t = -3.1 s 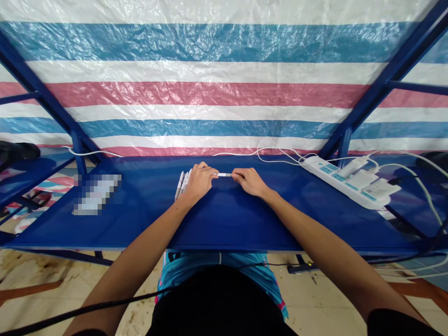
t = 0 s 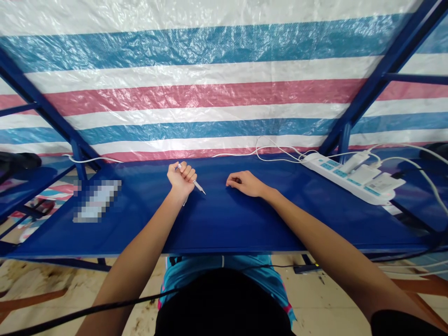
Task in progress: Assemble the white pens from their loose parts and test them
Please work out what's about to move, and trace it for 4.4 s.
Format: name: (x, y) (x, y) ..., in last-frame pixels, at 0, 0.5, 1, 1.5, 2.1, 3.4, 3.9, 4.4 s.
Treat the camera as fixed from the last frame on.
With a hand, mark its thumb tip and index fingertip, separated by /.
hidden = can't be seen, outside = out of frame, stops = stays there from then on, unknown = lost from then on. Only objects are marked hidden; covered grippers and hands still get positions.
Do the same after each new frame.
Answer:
white pen: (191, 179) (192, 180) (192, 179) (192, 179) (192, 180) (198, 180) (200, 191) (202, 191)
white pen: hidden hidden hidden hidden hidden hidden (189, 189) (198, 190)
white pen: (184, 189) (184, 189) (184, 189) (184, 189) (184, 189) (184, 189) (184, 189) (195, 188)
white pen: (179, 191) (179, 191) (179, 191) (179, 191) (179, 191) (179, 191) (179, 191) (192, 188)
left hand: (179, 161)/(176, 172) (181, 161)/(178, 172) (182, 159)/(178, 173) (181, 161)/(178, 173) (182, 161)/(178, 172) (193, 156)/(191, 169) (189, 157)/(194, 157) (193, 185)/(194, 178)
right hand: (226, 183)/(226, 189) (226, 183)/(225, 189) (226, 183)/(226, 189) (226, 183)/(226, 189) (226, 183)/(226, 190) (227, 183)/(227, 189) (226, 183)/(226, 189) (211, 199)/(201, 192)

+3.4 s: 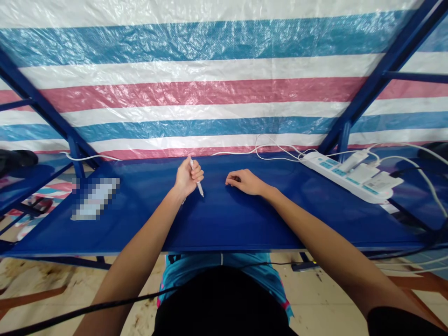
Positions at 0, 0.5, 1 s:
white pen: (197, 178) (199, 189) (201, 190)
white pen: hidden (188, 187) (197, 189)
white pen: hidden (184, 189) (194, 187)
white pen: hidden (179, 193) (190, 187)
left hand: (193, 154)/(190, 168) (188, 156)/(193, 155) (192, 184)/(193, 177)
right hand: (226, 181)/(226, 187) (226, 181)/(225, 187) (210, 198)/(200, 191)

